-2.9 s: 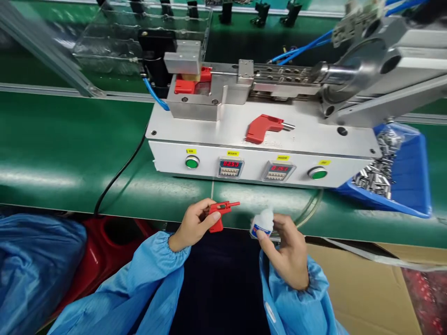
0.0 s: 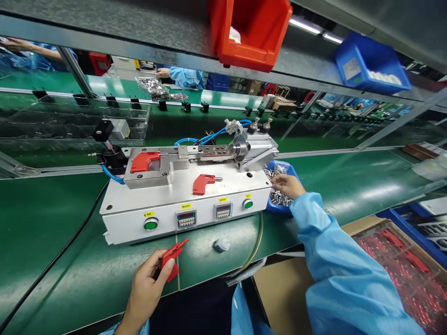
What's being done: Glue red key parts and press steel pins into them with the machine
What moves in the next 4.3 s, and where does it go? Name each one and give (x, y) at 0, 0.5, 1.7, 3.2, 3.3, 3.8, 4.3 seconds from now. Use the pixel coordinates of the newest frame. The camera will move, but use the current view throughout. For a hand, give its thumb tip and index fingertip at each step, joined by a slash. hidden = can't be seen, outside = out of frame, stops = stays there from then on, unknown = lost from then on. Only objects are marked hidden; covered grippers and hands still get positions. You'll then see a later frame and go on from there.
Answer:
red plastic key part: (171, 258) (174, 257) (171, 249) (130, 205) (132, 166) (147, 152) (140, 154)
steel pin: hidden (270, 178) (164, 143) hidden hidden hidden hidden
left hand: (172, 255)/(174, 255) (175, 256)/(177, 253) (171, 248)/(172, 252) (135, 208)/(137, 197) (132, 167)/(138, 154) (144, 149)/(137, 152) (151, 221)/(152, 218)
right hand: (263, 177)/(273, 183) (269, 175)/(274, 175) (162, 145)/(157, 147) (234, 178)/(231, 179) (234, 179)/(230, 180) (229, 178)/(227, 182) (243, 203)/(243, 196)

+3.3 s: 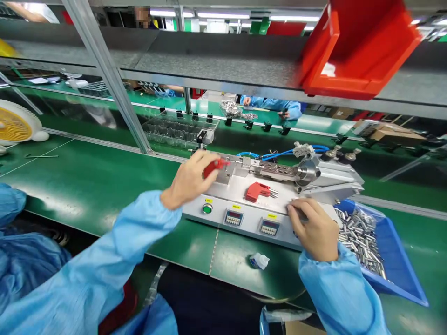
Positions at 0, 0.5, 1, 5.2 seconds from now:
red plastic key part: (214, 167) (221, 160) (216, 165) (216, 165)
left hand: (214, 167)/(219, 159) (220, 157)/(214, 158) (208, 211)/(208, 209) (212, 270)/(214, 269)
right hand: (291, 205)/(286, 205) (286, 202)/(282, 206) (295, 235)/(296, 228) outside

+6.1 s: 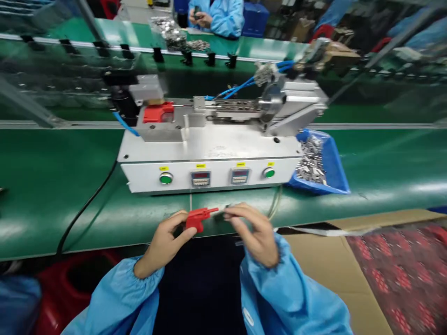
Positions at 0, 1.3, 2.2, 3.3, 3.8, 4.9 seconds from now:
red plastic key part: (198, 219) (191, 211) (192, 212) (192, 212) (193, 219) (198, 218)
white glue bottle: (228, 215) (227, 217) (237, 213) (236, 206) (232, 211) (236, 206)
left hand: (196, 226)/(198, 222) (189, 205)/(189, 212) (191, 208)/(190, 214) (191, 207)/(189, 214) (192, 214)/(189, 217) (197, 213)/(194, 216)
right hand: (232, 218)/(221, 213) (214, 214)/(215, 211) (224, 208)/(228, 211) (229, 209)/(232, 201) (228, 213)/(230, 208) (302, 153)/(302, 157)

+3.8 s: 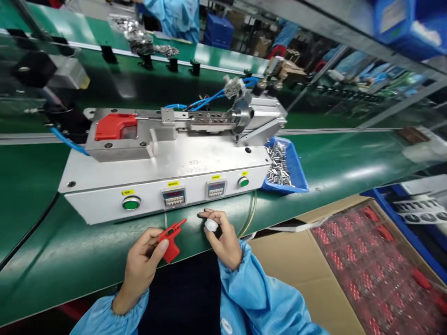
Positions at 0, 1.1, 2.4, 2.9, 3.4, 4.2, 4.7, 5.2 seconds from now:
red plastic key part: (114, 125) (114, 125) (114, 125) (114, 125) (113, 104) (135, 108) (178, 150) (175, 155)
red plastic key part: (170, 241) (176, 239) hidden hidden hidden (172, 224) (175, 228) (120, 193)
steel pin: hidden (278, 161) (143, 91) (139, 90) hidden hidden hidden hidden
right hand: (207, 226)/(209, 221) (271, 159)/(271, 161) (138, 84)/(145, 98) (129, 90)/(129, 93) (123, 93)/(128, 103) (151, 101)/(156, 108) (187, 144)/(187, 146) (226, 183)/(216, 176)

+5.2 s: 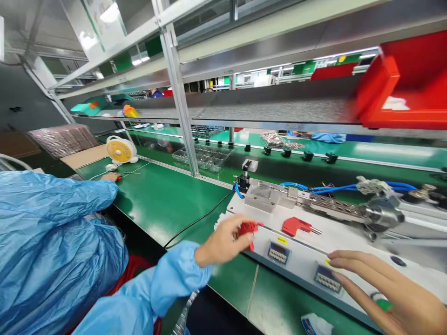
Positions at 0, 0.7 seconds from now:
red plastic key part: (248, 231) (266, 189)
left hand: (252, 234)/(254, 224) (258, 188)/(260, 187)
right hand: (336, 274)/(324, 263) (343, 287)/(329, 282)

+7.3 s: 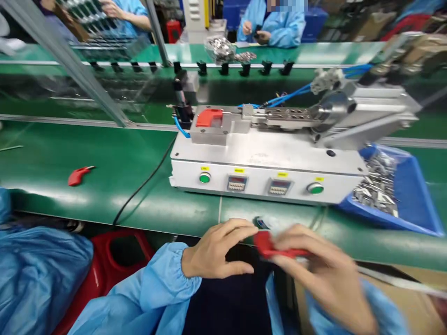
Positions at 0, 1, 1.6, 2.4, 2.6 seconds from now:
red plastic key part: (269, 246) (221, 224) stops
white glue bottle: (261, 223) (261, 223) (269, 221) (262, 235) (262, 234)
left hand: (255, 268)/(257, 231) (225, 225)/(229, 224) (227, 227)/(230, 225) stops
right hand: (271, 245)/(269, 242) (274, 230)/(279, 214) (264, 224)/(263, 221) (253, 231)/(252, 230) (253, 231)/(252, 230)

